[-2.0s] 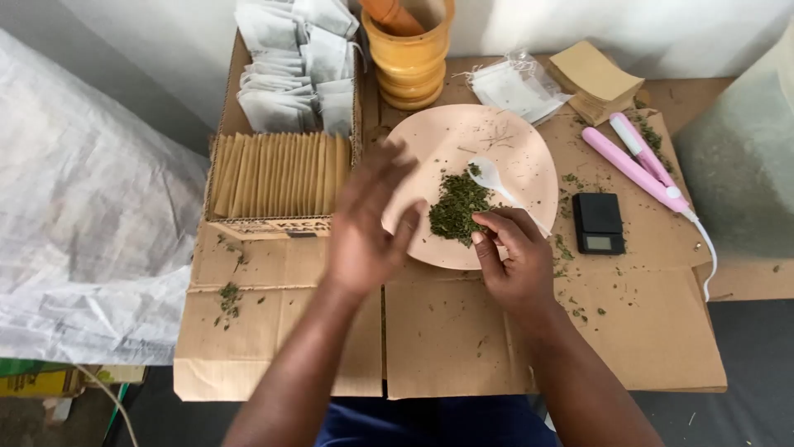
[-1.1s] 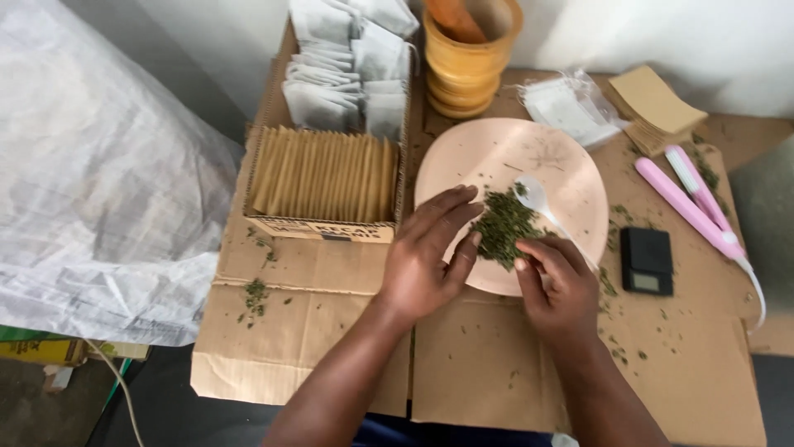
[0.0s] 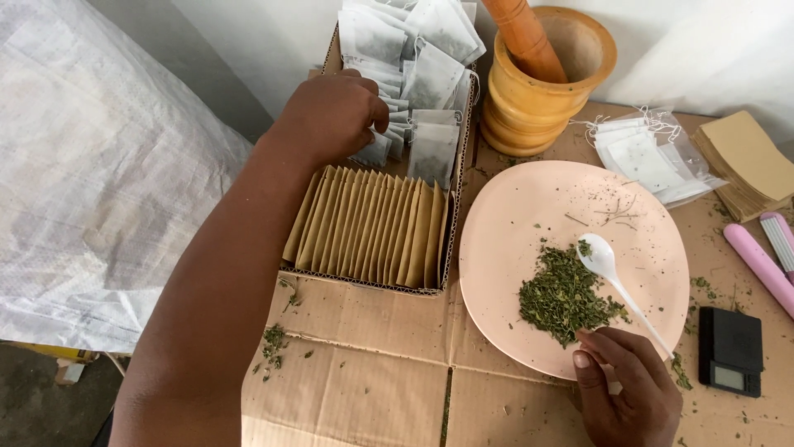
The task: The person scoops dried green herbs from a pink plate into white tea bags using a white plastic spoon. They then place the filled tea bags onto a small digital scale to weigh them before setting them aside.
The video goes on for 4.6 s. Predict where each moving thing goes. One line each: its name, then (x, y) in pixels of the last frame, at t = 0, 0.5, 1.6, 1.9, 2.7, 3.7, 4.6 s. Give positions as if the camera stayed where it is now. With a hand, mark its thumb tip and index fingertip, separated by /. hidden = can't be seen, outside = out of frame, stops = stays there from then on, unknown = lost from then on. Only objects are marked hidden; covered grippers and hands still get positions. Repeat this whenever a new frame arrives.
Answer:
white tea bag: hidden hidden (416, 111) (521, 246) (623, 335) (599, 346) (600, 351)
left hand: (363, 132)/(378, 132) (361, 130)/(372, 140) (412, 71)/(438, 63) (525, 218)/(549, 195) (626, 368)/(622, 304) (605, 335)/(592, 311) (607, 349)/(608, 327)
right hand: (583, 350)/(584, 332) (584, 350)/(587, 333) (595, 353)/(595, 335) (615, 361)/(618, 337) (630, 348)/(636, 344) (669, 385)/(658, 335) (609, 349)/(620, 340)

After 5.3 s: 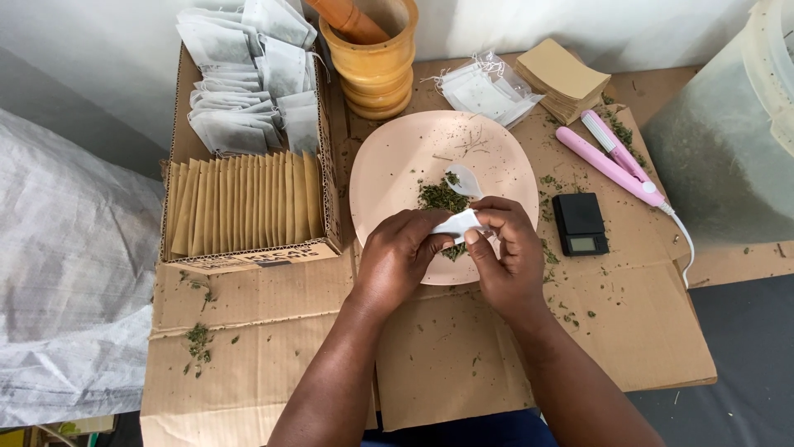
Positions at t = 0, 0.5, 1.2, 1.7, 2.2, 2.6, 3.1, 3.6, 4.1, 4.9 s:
white tea bag: (457, 225) (458, 224) (451, 219) (447, 209) (419, 196) (417, 193) (419, 195) (428, 202) (436, 208) (438, 205)
white plastic spoon: (471, 190) (471, 190) (471, 190) (471, 190) (482, 199) (480, 201) (516, 187) (486, 191) (472, 200) (478, 197)
left hand: (455, 237)/(452, 210) (455, 237)/(453, 210) (462, 247)/(451, 194) (444, 230)/(439, 192) (420, 216)/(412, 181) (418, 214)/(411, 180) (419, 215)/(411, 180) (429, 226)/(423, 187) (436, 233)/(431, 187) (435, 232)/(428, 183)
right hand: (470, 231)/(472, 222) (477, 226)/(476, 226) (478, 225)/(479, 220) (490, 222)/(491, 202) (493, 217)/(500, 206) (500, 216)/(499, 205) (540, 203)/(538, 188) (571, 194)/(513, 186) (513, 190)/(489, 188) (517, 189)/(501, 186)

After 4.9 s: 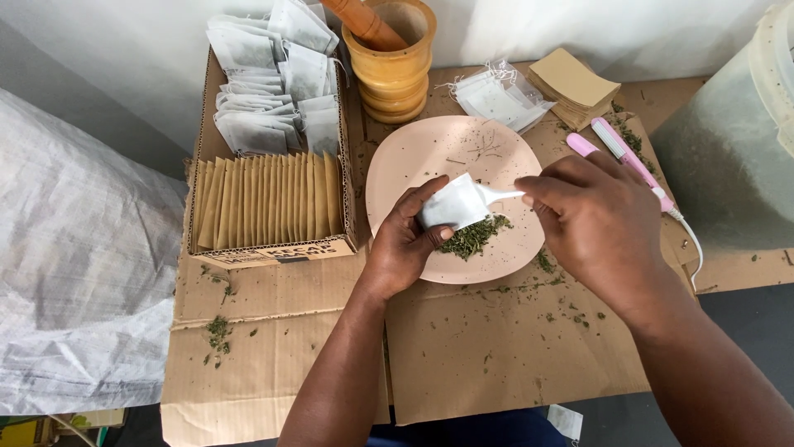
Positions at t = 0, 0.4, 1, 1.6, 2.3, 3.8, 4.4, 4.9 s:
white tea bag: (454, 204) (455, 207) (455, 204) (453, 206) (447, 204) (432, 190) (423, 188) (424, 187)
white plastic spoon: (495, 195) (490, 204) (490, 200) (490, 203) (491, 200) (526, 182) (503, 197) (491, 202)
left hand: (451, 229)/(445, 182) (452, 229)/(444, 179) (450, 224)/(447, 181) (445, 221)/(444, 179) (438, 216)/(436, 175) (419, 207)/(415, 168) (409, 207)/(407, 168) (412, 208)/(405, 166)
right hand: (533, 188)/(518, 185) (522, 204)/(511, 193) (522, 198)/(511, 192) (519, 204)/(508, 193) (525, 201)/(514, 191) (558, 189)/(551, 174) (535, 202)/(528, 192) (520, 215)/(517, 202)

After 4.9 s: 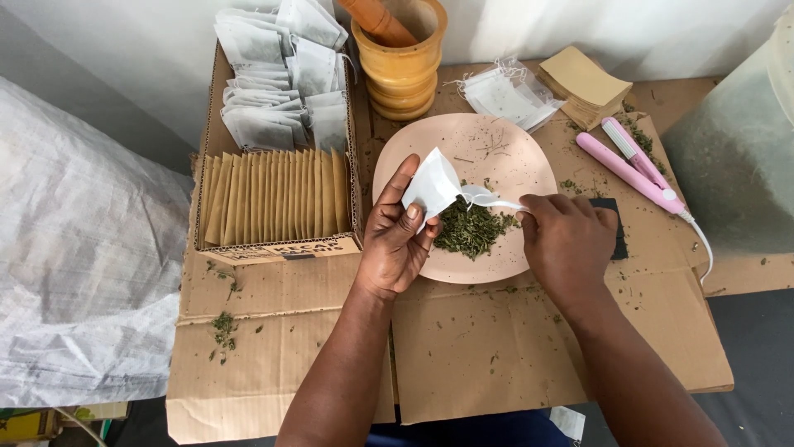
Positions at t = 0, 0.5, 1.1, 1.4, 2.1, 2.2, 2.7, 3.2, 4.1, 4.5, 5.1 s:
white tea bag: (432, 185) (440, 187) (465, 191) (462, 205) (462, 210) (461, 211) (460, 210) (456, 199) (432, 189) stops
white plastic spoon: (499, 201) (491, 206) hidden hidden hidden hidden hidden hidden (512, 194) (511, 184) (490, 202)
left hand: (420, 207)/(413, 164) (439, 213)/(420, 162) (463, 218)/(457, 185) (465, 227)/(461, 201) (464, 219)/(462, 206) (460, 218)/(461, 207) (472, 226)/(465, 208) (457, 219)/(447, 191) (430, 197)/(428, 187) (431, 197)/(432, 194) (419, 193)/(429, 191)
right hand: (528, 215)/(525, 202) (497, 190)/(492, 163) (488, 183)/(475, 177) (482, 194)/(469, 190) (480, 196)/(463, 191) (479, 196)/(464, 192) (481, 197)/(465, 191) (498, 196)/(485, 167) (530, 208)/(525, 197) (529, 195)/(520, 182) (508, 213)/(503, 207)

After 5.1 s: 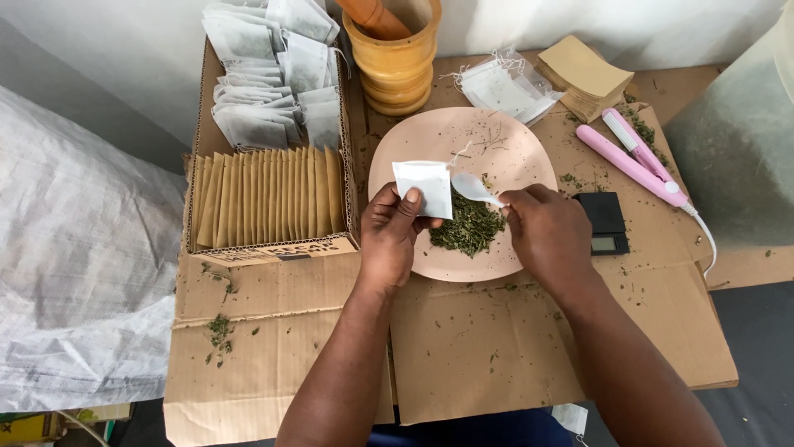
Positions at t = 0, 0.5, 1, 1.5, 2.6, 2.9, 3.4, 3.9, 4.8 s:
white tea bag: (423, 189) (426, 193) (428, 194) (425, 194) (428, 195) (429, 196) (431, 196) (445, 204) (495, 226)
left hand: (414, 190)/(424, 188) (420, 191)/(426, 190) (424, 196)/(427, 190) (422, 199)/(424, 191) (427, 199)/(428, 192) (428, 200)/(429, 193) (431, 201)/(432, 194) (444, 210)/(445, 200) (472, 242)/(466, 212)
right hand: (506, 209)/(501, 202) (608, 219)/(599, 203) (653, 246)/(636, 233) (666, 245)/(645, 228) (667, 243)/(654, 225) (666, 242)/(655, 225) (666, 243)/(653, 225) (558, 233)/(559, 214) (527, 218)/(528, 220)

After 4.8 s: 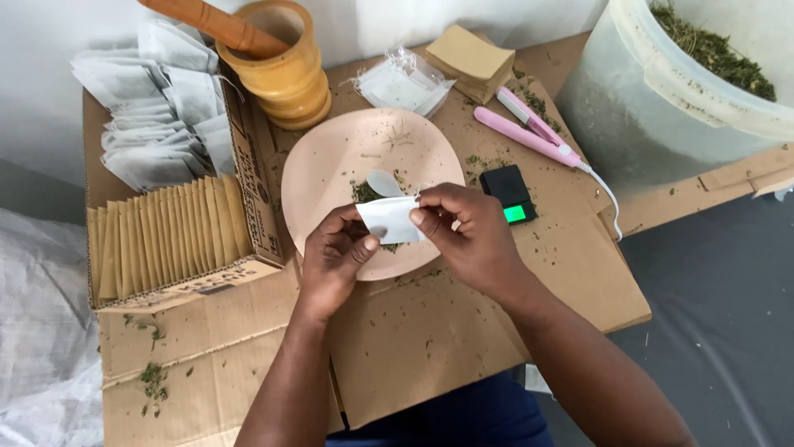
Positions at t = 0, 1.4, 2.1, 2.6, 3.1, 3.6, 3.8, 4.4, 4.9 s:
white tea bag: (392, 220) (376, 220) (377, 221) (382, 226) (452, 197) (517, 173) (511, 175) stops
left hand: (377, 239)/(370, 211) (385, 227)/(377, 220) (377, 228)/(371, 218) (385, 235)/(378, 222) (375, 233)/(372, 212) (377, 232)/(376, 216) (376, 232)/(375, 216) (378, 233)/(377, 217) (350, 218)/(347, 204)
right hand: (413, 207)/(415, 209) (403, 227)/(390, 214) (464, 215)/(455, 210) (405, 219)/(403, 209) (472, 185)/(474, 178) (532, 155)/(535, 154) (527, 160)/(529, 156) (524, 160)/(525, 152) (558, 144)/(548, 146)

